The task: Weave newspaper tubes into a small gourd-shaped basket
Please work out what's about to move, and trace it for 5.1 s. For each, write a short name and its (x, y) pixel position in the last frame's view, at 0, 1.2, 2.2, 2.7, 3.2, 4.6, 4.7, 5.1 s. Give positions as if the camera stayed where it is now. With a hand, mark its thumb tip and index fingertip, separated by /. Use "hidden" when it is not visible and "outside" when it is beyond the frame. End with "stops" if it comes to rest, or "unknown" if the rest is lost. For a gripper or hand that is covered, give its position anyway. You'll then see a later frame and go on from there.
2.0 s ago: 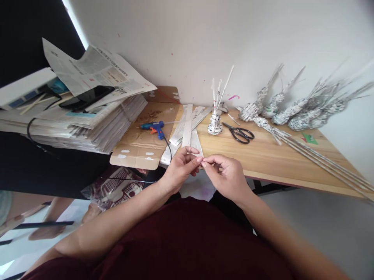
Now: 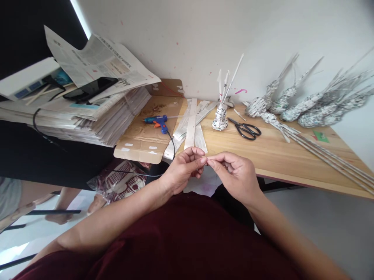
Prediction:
left hand: (211, 158)/(202, 156) (215, 168)/(208, 168) (214, 166)/(205, 163) (211, 162)/(202, 162) (212, 167)/(203, 165) (210, 157)/(207, 165) (211, 157)/(206, 165) (203, 149)/(199, 165)
right hand: (209, 162)/(206, 163) (215, 166)/(212, 172) (210, 167)/(209, 171) (209, 164)/(208, 164) (211, 167)/(208, 169) (208, 165)/(213, 174) (206, 164)/(213, 173) (212, 160)/(211, 168)

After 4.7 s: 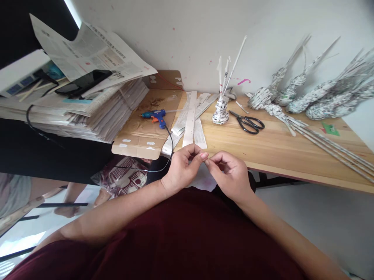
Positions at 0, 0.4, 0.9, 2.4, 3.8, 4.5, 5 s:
left hand: (209, 153)/(204, 161) (200, 144)/(197, 161) (208, 175)/(206, 164) (206, 153)/(199, 156) (203, 142)/(198, 148) (200, 161)/(201, 165) (198, 165)/(205, 168)
right hand: (204, 160)/(212, 169) (210, 156)/(209, 164) (213, 156)/(213, 166) (209, 161)/(199, 160) (208, 157)/(195, 147) (214, 154)/(213, 160) (209, 155)/(215, 169)

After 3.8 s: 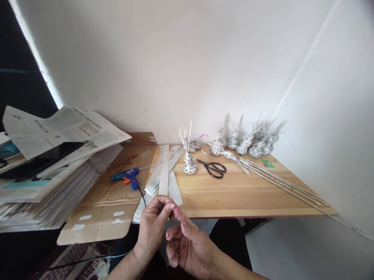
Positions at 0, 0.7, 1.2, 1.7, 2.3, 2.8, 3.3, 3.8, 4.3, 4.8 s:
left hand: (175, 202)/(172, 208) (177, 223)/(179, 227) (174, 230)/(183, 232) (177, 234)/(175, 232) (173, 234)/(172, 238) (170, 231)/(169, 237) (168, 223)/(168, 220) (171, 224)/(169, 212) (171, 222)/(170, 215) (169, 218)/(167, 214)
right hand: (182, 219)/(169, 208) (187, 213)/(188, 219) (183, 214)/(192, 231) (174, 230)/(183, 244) (170, 238)/(176, 246) (167, 236)/(178, 245) (173, 228)/(179, 232) (168, 228)/(171, 221) (168, 224)/(172, 225) (168, 220)/(168, 222)

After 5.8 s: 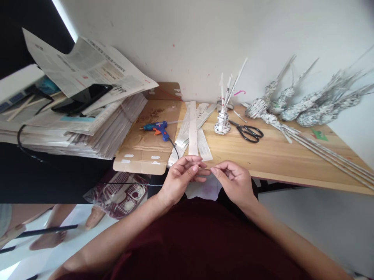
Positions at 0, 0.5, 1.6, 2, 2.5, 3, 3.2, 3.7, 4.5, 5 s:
small woven newspaper gourd basket with protruding tubes: (222, 121) (222, 121) (222, 118) (206, 109) (209, 122) (211, 122) (210, 122) (209, 122) (205, 114) (200, 112)
left hand: (199, 166)/(201, 160) (207, 174)/(212, 173) (218, 116)/(215, 103) (210, 105)/(205, 95) (215, 113)/(213, 105) (217, 120)/(217, 109) (217, 116)/(214, 109) (215, 113)/(212, 109) (208, 102)/(202, 99) (201, 96)/(193, 95)
right hand: (211, 168)/(213, 173) (208, 173)/(202, 174) (216, 124)/(220, 115) (205, 118)/(210, 106) (223, 105)/(220, 100) (219, 106)/(217, 108) (220, 106)/(219, 109) (220, 107)/(219, 109) (232, 116)/(236, 121) (243, 133)/(250, 133)

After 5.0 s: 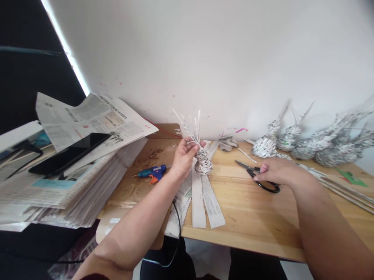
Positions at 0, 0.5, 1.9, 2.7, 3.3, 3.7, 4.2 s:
small woven newspaper gourd basket with protruding tubes: (203, 160) (201, 160) (202, 164) (202, 166) stops
black scissors: (258, 175) hidden (233, 163) (231, 166) (233, 167) stops
left hand: (203, 144)/(194, 140) (201, 143)/(190, 138) (207, 152)/(204, 150) (205, 154)/(209, 147) stops

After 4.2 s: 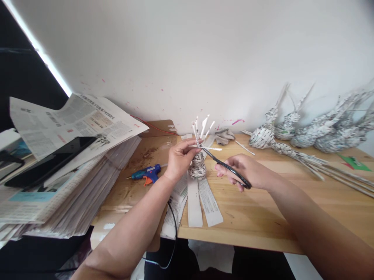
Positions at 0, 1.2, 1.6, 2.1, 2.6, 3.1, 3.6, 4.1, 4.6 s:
black scissors: (226, 166) (222, 164) (226, 163) (232, 164) stops
left hand: (201, 149)/(201, 142) (203, 150)/(200, 137) (203, 151)/(198, 138) (204, 153)/(202, 144) (200, 153)/(206, 145) (200, 154)/(209, 148) (200, 153)/(208, 149) (201, 154)/(208, 144) (203, 154)/(207, 140)
right hand: (212, 169)/(223, 178) (214, 166)/(231, 171) (218, 165)/(238, 169) (225, 166)/(245, 168) (225, 164)/(243, 168) (227, 166)/(247, 168) (233, 165)/(250, 167) (234, 164)/(246, 164) (230, 162)/(242, 161)

